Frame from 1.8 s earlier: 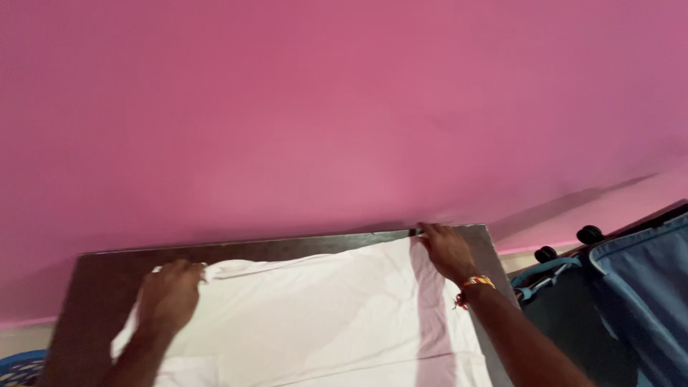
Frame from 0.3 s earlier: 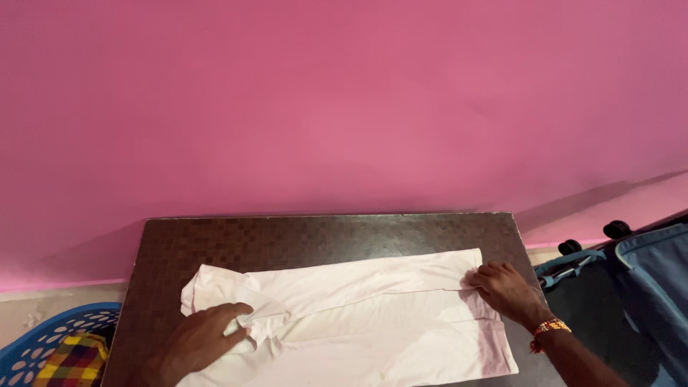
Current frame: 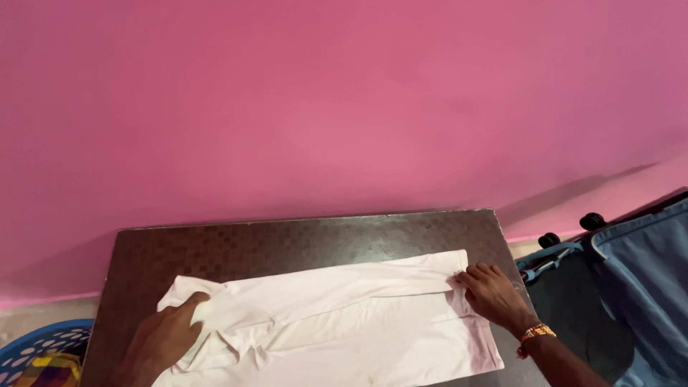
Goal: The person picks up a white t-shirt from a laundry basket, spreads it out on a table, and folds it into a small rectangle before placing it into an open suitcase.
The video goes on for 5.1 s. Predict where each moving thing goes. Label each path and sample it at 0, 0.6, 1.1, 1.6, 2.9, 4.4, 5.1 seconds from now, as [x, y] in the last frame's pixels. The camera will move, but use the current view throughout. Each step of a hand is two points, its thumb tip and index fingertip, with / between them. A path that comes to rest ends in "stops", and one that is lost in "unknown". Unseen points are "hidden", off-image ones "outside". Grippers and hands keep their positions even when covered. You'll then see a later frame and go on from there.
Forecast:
white t-shirt: [331, 322] [326, 316] [320, 322] [320, 322] [305, 346] [309, 345] [312, 346]
left hand: [203, 325]/[202, 297] [203, 319]/[194, 278] [205, 321]/[193, 284] [328, 301]/[313, 263] [168, 378]/[163, 348] [164, 357]/[156, 343] [187, 374]/[176, 340]
right hand: [468, 286]/[457, 276] [437, 255]/[436, 240] [396, 270]/[393, 259] [406, 278]/[429, 246] outside/[217, 385] [222, 355]/[223, 331] [238, 347]/[231, 342]

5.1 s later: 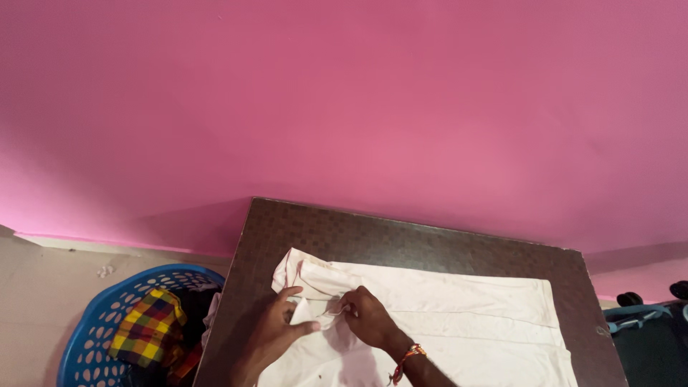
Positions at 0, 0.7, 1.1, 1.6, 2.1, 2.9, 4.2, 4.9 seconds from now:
white t-shirt: [419, 328] [415, 328] [419, 332] [421, 332] [423, 324] [421, 314] [415, 311] [413, 319]
left hand: [311, 321]/[303, 291] [272, 344]/[281, 344] [306, 344]/[277, 318] [285, 340]/[277, 320] [298, 285]/[291, 281] [322, 305]/[311, 274] [294, 252]/[292, 249] [309, 273]/[300, 244]
right hand: [349, 312]/[344, 305] [353, 349]/[338, 343] [349, 353]/[341, 342] [348, 370]/[337, 350] [353, 289]/[357, 272] [355, 308]/[348, 296] [337, 304]/[330, 266] [328, 303]/[338, 267]

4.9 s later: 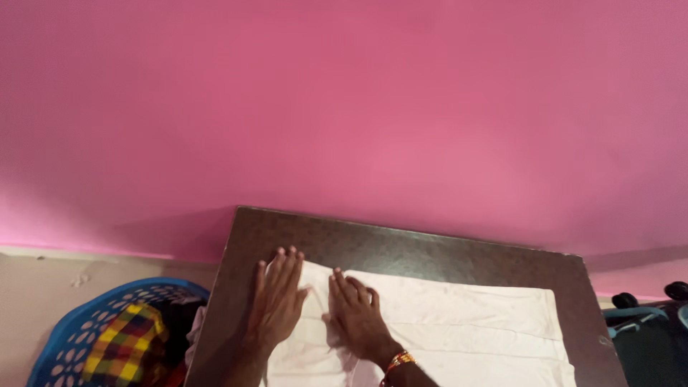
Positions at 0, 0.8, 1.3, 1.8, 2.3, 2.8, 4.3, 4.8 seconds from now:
white t-shirt: [417, 333] [413, 326] [414, 325] [404, 327] [392, 326] [406, 323] [405, 314] [405, 314]
left hand: [306, 285]/[296, 253] [291, 301]/[282, 304] [282, 307]/[276, 283] [326, 317]/[315, 283] [334, 314]/[327, 278] [350, 307]/[342, 277] [358, 295]/[348, 260] [363, 293]/[354, 259]
right hand: [326, 316]/[336, 276] [309, 346]/[312, 305] [309, 346]/[311, 305] [339, 325]/[341, 286] [472, 319]/[480, 295] [519, 324]/[528, 298] [515, 321]/[531, 298] [525, 316]/[532, 298]

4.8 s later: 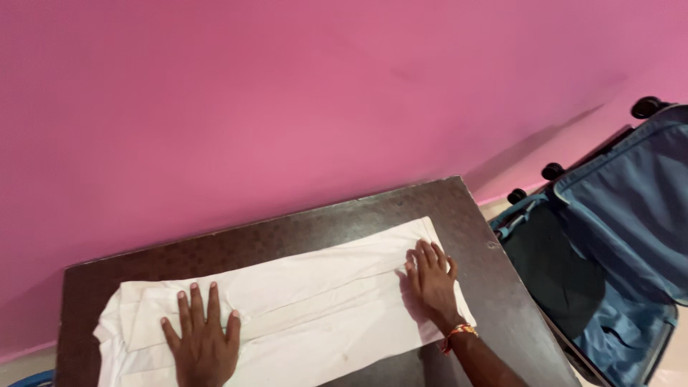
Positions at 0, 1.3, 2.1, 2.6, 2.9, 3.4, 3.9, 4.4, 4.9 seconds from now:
white t-shirt: [288, 315] [283, 311] [290, 295] [259, 298] [254, 308] [248, 310] [253, 309] [267, 308] [295, 297]
left hand: [235, 314]/[211, 284] [227, 311]/[203, 281] [414, 288]/[394, 259] [369, 235]/[363, 235] [331, 240]/[320, 238] [313, 244]/[307, 256] [351, 283]/[329, 253] [367, 282]/[340, 251] [387, 271]/[363, 241]
right hand: [409, 265]/[415, 244] [433, 294]/[456, 279] [440, 292]/[438, 285] [369, 335]/[355, 286] [338, 350]/[328, 306] [324, 341]/[322, 314] [363, 293]/[367, 261] [375, 295]/[381, 260] [398, 271]/[405, 238]

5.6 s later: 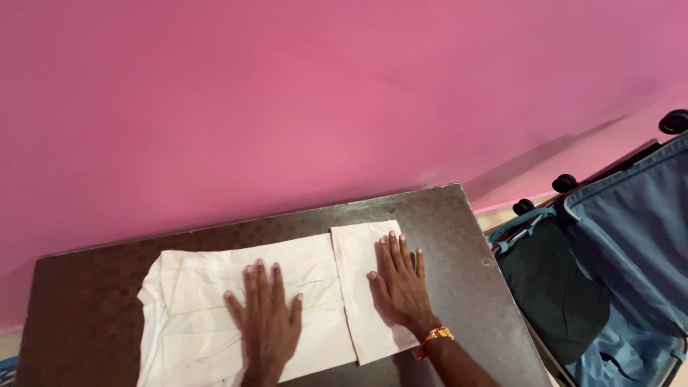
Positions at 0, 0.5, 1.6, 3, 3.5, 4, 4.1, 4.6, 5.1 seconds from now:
white t-shirt: [282, 305] [280, 307] [239, 312] [187, 335] [190, 330] stops
left hand: [299, 296]/[275, 262] [286, 296]/[256, 268] [354, 231]/[342, 235] [177, 299]/[161, 271] [192, 320]/[162, 285] stops
right hand: [372, 275]/[385, 240] [393, 282]/[421, 264] [322, 332]/[324, 280] [211, 317]/[221, 284] [214, 305]/[231, 264] [222, 319]/[239, 275] [221, 314]/[236, 271] [210, 316]/[231, 272] [211, 322]/[232, 278]

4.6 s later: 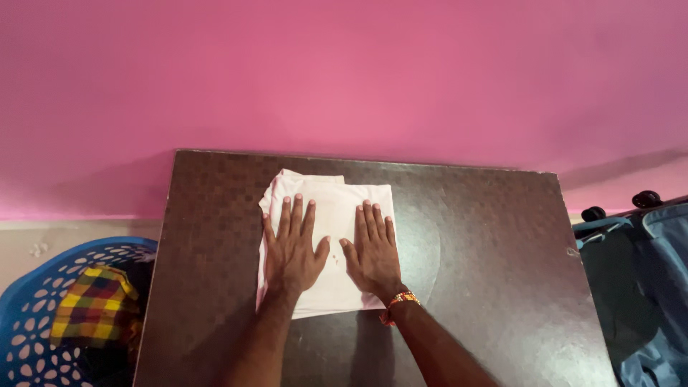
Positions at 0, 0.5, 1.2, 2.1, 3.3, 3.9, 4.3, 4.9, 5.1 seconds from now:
left hand: [327, 239]/[310, 201] [324, 238]/[308, 200] [326, 235]/[309, 199] [326, 239]/[309, 201] [327, 234]/[308, 196] [327, 233]/[307, 195] [326, 230]/[307, 193] [323, 223]/[305, 187] [325, 222]/[306, 186]
right hand: [342, 237]/[362, 205] [345, 242]/[364, 210] [346, 241]/[365, 210] [341, 253]/[349, 218] [343, 246]/[358, 209] [343, 243]/[356, 206] [340, 241]/[354, 204] [339, 235]/[353, 198] [339, 235]/[353, 198]

